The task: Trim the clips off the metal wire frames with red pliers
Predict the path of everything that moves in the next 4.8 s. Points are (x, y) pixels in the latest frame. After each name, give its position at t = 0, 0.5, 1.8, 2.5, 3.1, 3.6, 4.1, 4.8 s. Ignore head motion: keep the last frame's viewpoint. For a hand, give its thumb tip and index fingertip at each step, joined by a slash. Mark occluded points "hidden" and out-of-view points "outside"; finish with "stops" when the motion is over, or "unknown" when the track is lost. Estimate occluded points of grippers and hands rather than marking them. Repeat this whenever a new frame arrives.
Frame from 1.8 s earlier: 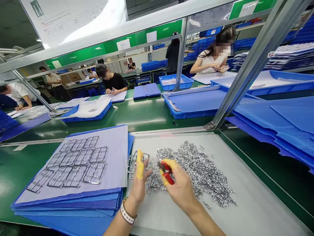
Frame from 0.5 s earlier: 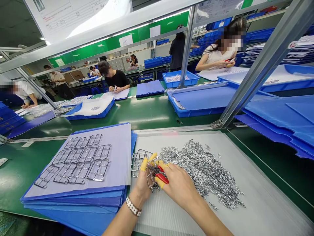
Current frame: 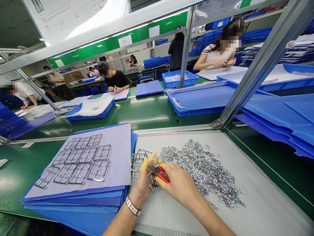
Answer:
red pliers: (161, 174) (163, 175) (169, 170) (169, 171) (169, 171) (172, 177) (170, 176) (166, 182)
left hand: (145, 157)/(155, 154) (144, 158)/(155, 156) (148, 159)/(159, 162) (147, 159)/(162, 161) (148, 159)/(162, 161) (142, 155)/(158, 158) (147, 157)/(159, 156) (142, 154)/(156, 154)
right hand: (161, 176)/(160, 172) (166, 176)/(164, 168) (170, 172)/(167, 170) (170, 173)/(169, 171) (173, 173)/(171, 170) (174, 178)/(175, 175) (173, 178)/(174, 176) (168, 183)/(168, 178)

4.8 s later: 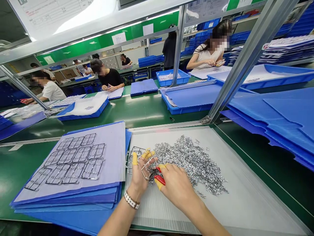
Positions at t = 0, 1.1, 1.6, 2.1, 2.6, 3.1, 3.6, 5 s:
red pliers: (158, 176) (171, 173) (169, 174) (168, 175) (170, 177) (170, 177) (174, 179) (158, 173)
metal wire frame: (149, 168) (141, 153) (138, 155) (138, 155) (138, 155) (138, 155) (138, 155) hidden
metal wire frame: (97, 151) (97, 151) (99, 151) (100, 152) (101, 150) (98, 151) (97, 152) (145, 172)
left hand: (136, 151)/(150, 150) (152, 161)/(149, 145) (105, 151)/(103, 141) (101, 157)/(103, 144) (103, 154)/(103, 141) (101, 153)/(101, 142) (104, 154)/(104, 142) (133, 156)/(148, 152)
right hand: (161, 176)/(161, 173) (169, 175)/(164, 164) unknown

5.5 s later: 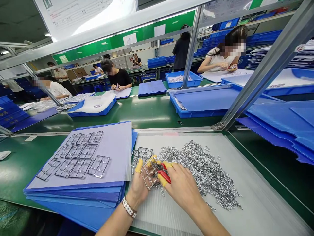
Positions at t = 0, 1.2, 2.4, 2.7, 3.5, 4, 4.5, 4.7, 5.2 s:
red pliers: (163, 172) (160, 177) (163, 179) (164, 185) (161, 184) (168, 179) stops
right hand: (164, 173)/(163, 165) (161, 178)/(160, 172) (165, 180)/(163, 171) (166, 185)/(165, 179) (165, 184)/(165, 179) (172, 178)/(172, 175) stops

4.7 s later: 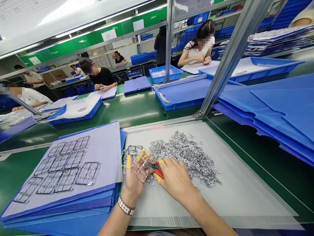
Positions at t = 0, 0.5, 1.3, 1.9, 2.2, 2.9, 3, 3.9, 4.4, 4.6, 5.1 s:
red pliers: (156, 170) (156, 170) (154, 168) (153, 172) (149, 170) (149, 170) (149, 170) stops
left hand: (131, 154)/(144, 150) (131, 155)/(144, 151) (134, 162)/(135, 149) (133, 156)/(142, 149) stops
right hand: (158, 170)/(160, 167) (160, 171)/(160, 169) (153, 168)/(147, 161) (152, 174)/(149, 165) (150, 171)/(150, 165) (150, 171)/(150, 167) (149, 171)/(149, 166) (150, 172)/(151, 169) (153, 173)/(151, 168) stops

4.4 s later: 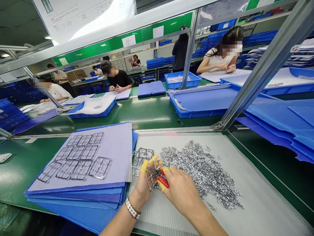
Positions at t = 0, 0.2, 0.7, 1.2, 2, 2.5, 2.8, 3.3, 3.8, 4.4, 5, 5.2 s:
red pliers: (161, 178) (163, 178) (161, 178) (169, 175) (168, 172) (169, 171) (168, 172) (170, 178) (167, 176) (163, 180) (172, 182) (182, 186)
left hand: (147, 159)/(156, 156) (148, 160)/(157, 156) (147, 159)/(156, 155) (144, 157)/(155, 154) (148, 158)/(161, 158) (147, 158)/(161, 158) (149, 159)/(161, 160) (143, 155)/(157, 155) (146, 157)/(158, 154) (144, 155)/(155, 152) (147, 157)/(156, 154) (147, 155)/(158, 154)
right hand: (164, 179)/(163, 174) (163, 179)/(163, 174) (165, 179)/(163, 172) (170, 176)/(170, 172) (171, 173)/(170, 169) (171, 174)/(168, 170) (173, 174)/(170, 170) (172, 178)/(172, 176) (173, 178)/(172, 176) (165, 181)/(164, 175) (174, 182)/(171, 176) (178, 184)/(176, 175)

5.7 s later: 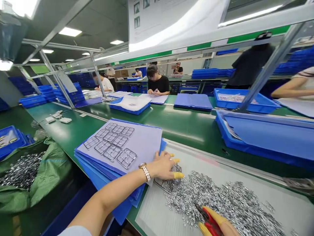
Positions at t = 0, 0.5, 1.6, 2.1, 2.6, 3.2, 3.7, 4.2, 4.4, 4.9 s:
red pliers: (209, 224) (203, 220) (196, 201) (194, 199) (198, 199) (190, 199) (190, 199) (191, 202) (201, 203) (201, 203)
metal wire frame: (127, 158) (126, 159) (180, 191) (181, 192) (182, 192) (182, 192) (184, 192) (185, 194) stops
left hand: (183, 175)/(181, 159) (123, 168)/(137, 152) (177, 171)/(189, 176) (176, 171)/(189, 171) (178, 174)/(187, 171) (179, 173)/(188, 174) (181, 174)/(190, 174) (181, 176)/(189, 175) (179, 174)/(193, 180) (181, 176)/(193, 182)

